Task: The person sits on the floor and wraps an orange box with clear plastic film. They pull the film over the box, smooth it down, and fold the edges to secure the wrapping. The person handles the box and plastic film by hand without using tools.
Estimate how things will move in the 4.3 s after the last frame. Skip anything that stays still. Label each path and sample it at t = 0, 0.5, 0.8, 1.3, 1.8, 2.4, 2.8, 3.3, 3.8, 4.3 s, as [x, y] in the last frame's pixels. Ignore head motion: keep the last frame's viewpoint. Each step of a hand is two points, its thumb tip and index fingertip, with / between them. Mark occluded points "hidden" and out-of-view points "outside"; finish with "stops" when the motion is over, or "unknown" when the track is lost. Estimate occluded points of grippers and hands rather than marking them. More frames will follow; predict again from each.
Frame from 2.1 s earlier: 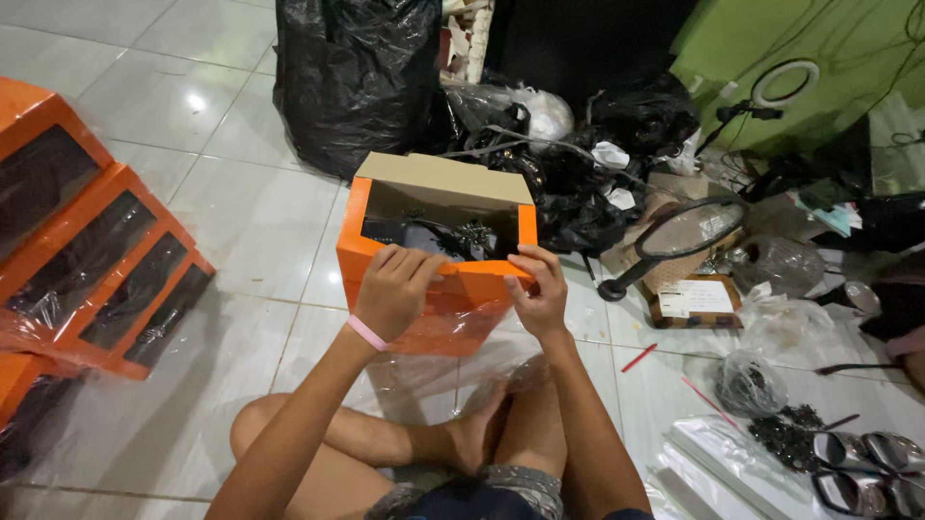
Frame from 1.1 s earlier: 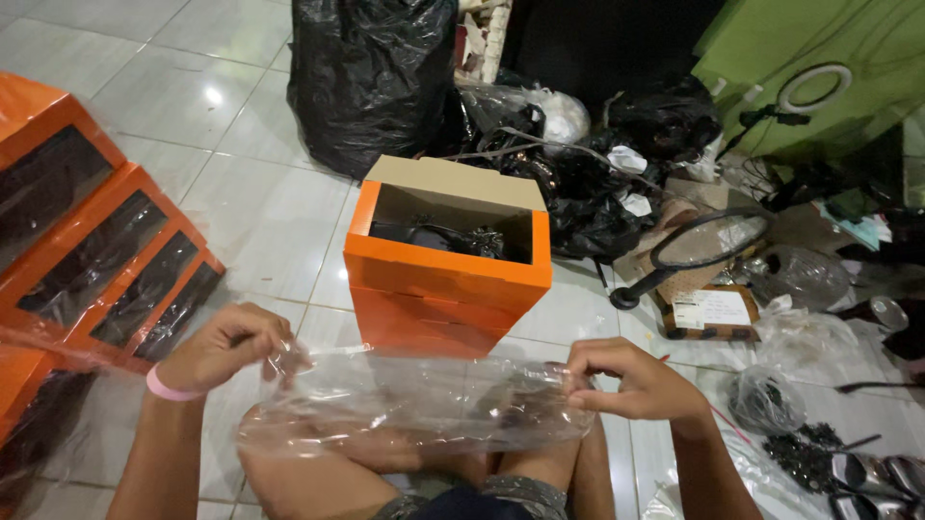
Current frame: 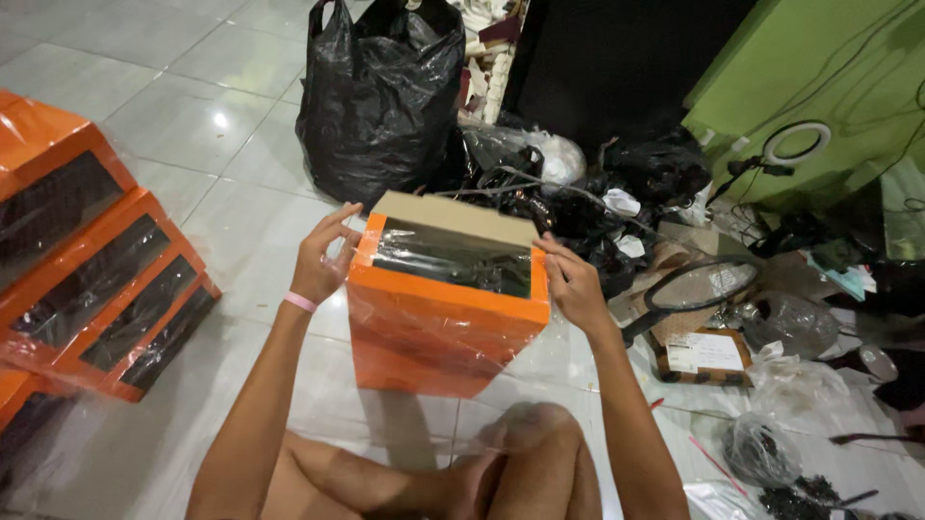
clear plastic film bag: [445, 311] [449, 308] [449, 306] [450, 303] [468, 304] [471, 315] [459, 317] [449, 294] [445, 341] [434, 454]
orange box with window: [448, 295] [445, 299] [444, 298] [447, 309] [466, 306] [474, 309] [464, 312] [451, 301] stops
left hand: [359, 237]/[360, 237] [361, 215]/[365, 233] [358, 213]/[357, 235] [359, 226]/[364, 239] [370, 220]/[369, 235] [374, 254]/[366, 257] [359, 277]/[363, 285] [356, 230]/[363, 251] [376, 321]/[372, 312] [346, 440]/[335, 443]
right hand: [549, 261]/[544, 259] [551, 258]/[527, 261] [547, 268]/[530, 266] [550, 263]/[536, 271] [554, 251]/[537, 252] [548, 272]/[538, 275] [566, 290]/[545, 281] [556, 256]/[536, 256] [541, 330]/[542, 283] [552, 488]/[566, 490]

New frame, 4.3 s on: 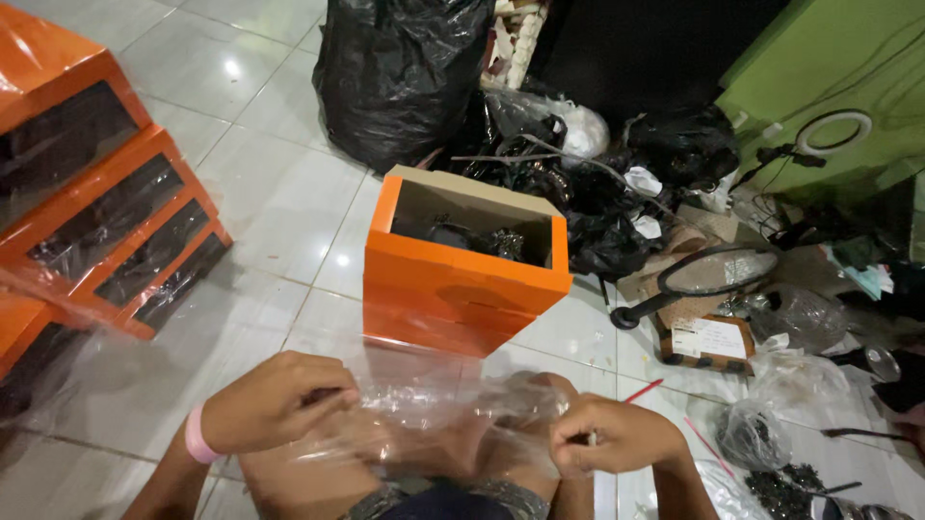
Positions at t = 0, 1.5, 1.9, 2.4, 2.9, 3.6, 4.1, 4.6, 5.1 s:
clear plastic film bag: [441, 416] [459, 261] [457, 279] [458, 275] [454, 270] [430, 270] [456, 175] [467, 193] [475, 188]
left hand: [355, 395]/[343, 397] [372, 174]/[372, 184] [367, 200]/[370, 212] [374, 214]/[367, 217] [370, 217]/[370, 215] [501, 398]/[530, 415] [349, 170]/[331, 137] [371, 216]/[369, 209] [387, 211]/[377, 203]
right hand: [555, 458]/[567, 461] [559, 222]/[545, 227] [559, 219]/[547, 219] [563, 223]/[544, 225] [541, 240]/[537, 251] [538, 346]/[552, 328] [624, 196]/[600, 179] [552, 230]/[550, 216] [560, 239]/[553, 233]

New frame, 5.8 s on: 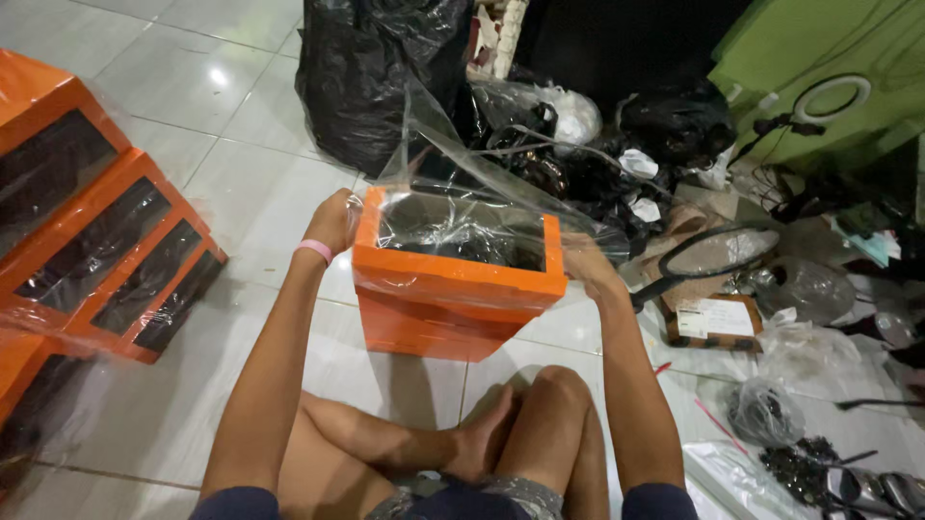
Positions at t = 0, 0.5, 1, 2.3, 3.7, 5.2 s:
clear plastic film bag: [465, 202] [462, 218] [460, 223] [458, 231] [465, 235] [458, 213]
left hand: [364, 208]/[358, 204] [352, 254]/[354, 274] [343, 254]/[350, 267] [362, 211]/[349, 230] [349, 267]/[351, 271] [344, 243]/[361, 225]
right hand: [550, 250]/[544, 251] [564, 275]/[554, 274] [555, 280]/[547, 282] [553, 259]/[542, 249] [554, 293]/[546, 288] [541, 255]/[534, 242]

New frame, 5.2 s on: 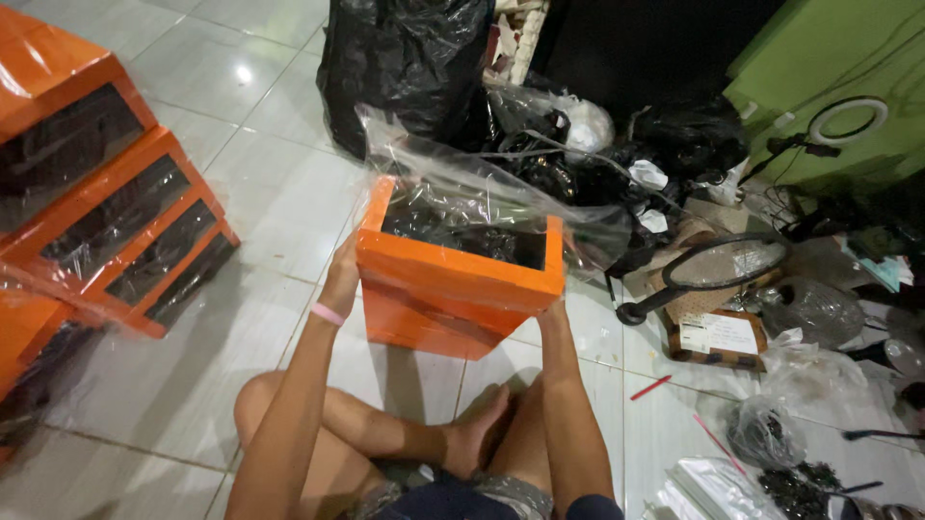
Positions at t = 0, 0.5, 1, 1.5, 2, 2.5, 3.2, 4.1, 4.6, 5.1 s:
clear plastic film bag: [470, 209] [472, 217] [471, 212] [476, 210] [477, 219] [475, 217] [467, 225] [472, 222] [475, 143] [470, 148]
left hand: [357, 231]/[375, 215] [351, 245]/[351, 257] [358, 250]/[355, 265] [358, 238]/[375, 259] [359, 244]/[381, 266] [367, 212]/[377, 212] [379, 226]/[384, 230] [351, 167]/[372, 181] [347, 87]/[338, 81] [383, 275]/[378, 258]
right hand: [549, 257]/[543, 244] [543, 280]/[537, 271] [556, 292]/[543, 296] [559, 297]/[553, 299] [547, 296]/[540, 297] [559, 247]/[543, 240] [544, 272]/[527, 259] [623, 263]/[599, 241] [620, 190]/[616, 187] [542, 282]/[519, 274]

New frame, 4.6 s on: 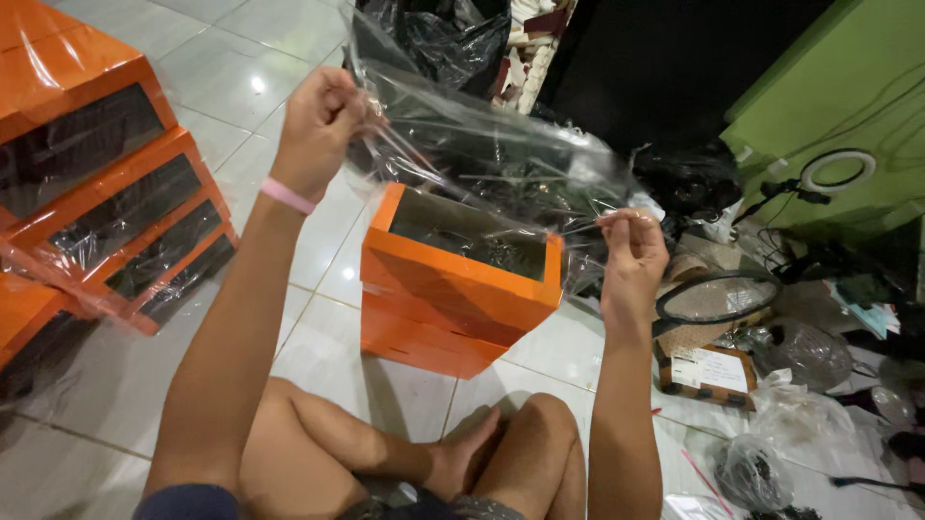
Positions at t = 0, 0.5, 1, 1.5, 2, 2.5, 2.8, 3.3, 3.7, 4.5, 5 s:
clear plastic film bag: [484, 166] [476, 170] [470, 227] [465, 250] [466, 255] [470, 256] [476, 203] [524, 261] [523, 267] [485, 246] [472, 248]
left hand: [368, 105]/[359, 99] [383, 287]/[379, 270] [363, 295]/[366, 282] [352, 273]/[360, 284] [353, 304]/[347, 310] [407, 186]/[379, 167] [338, 157]/[320, 128] outside outside [519, 432]/[528, 432] [522, 428]/[531, 423]
right hand: [620, 221]/[615, 218] [538, 305]/[516, 296] [528, 312]/[511, 310] [521, 321]/[513, 319] [523, 315]/[514, 314] [595, 245]/[591, 239] [610, 248]/[613, 239] [511, 305]/[512, 277] [522, 296]/[507, 279] [515, 303]/[498, 315] [518, 303]/[507, 312]

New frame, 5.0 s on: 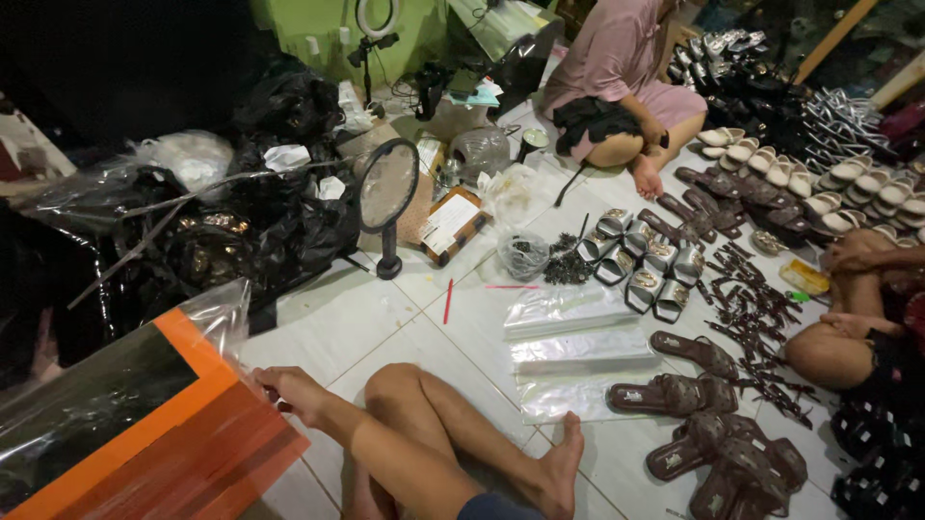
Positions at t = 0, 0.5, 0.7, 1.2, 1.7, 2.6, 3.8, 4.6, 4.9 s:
clear plastic film bag: [130, 383] [119, 390] [113, 382] [101, 397] [107, 400] [100, 311] [37, 362] [151, 379] [140, 379]
left hand: [366, 434]/[378, 412] [365, 427]/[374, 405] [364, 427]/[371, 406] [368, 431]/[372, 410] [377, 420]/[377, 401] [385, 418]/[383, 403] outside outside outside
right hand: [245, 364]/[245, 382] [237, 350]/[244, 369] [241, 361]/[244, 381] [268, 379]/[276, 395] [280, 335]/[266, 334] [245, 356]/[229, 352] [207, 250]/[198, 251] [258, 378]/[243, 377] [266, 358]/[243, 361]

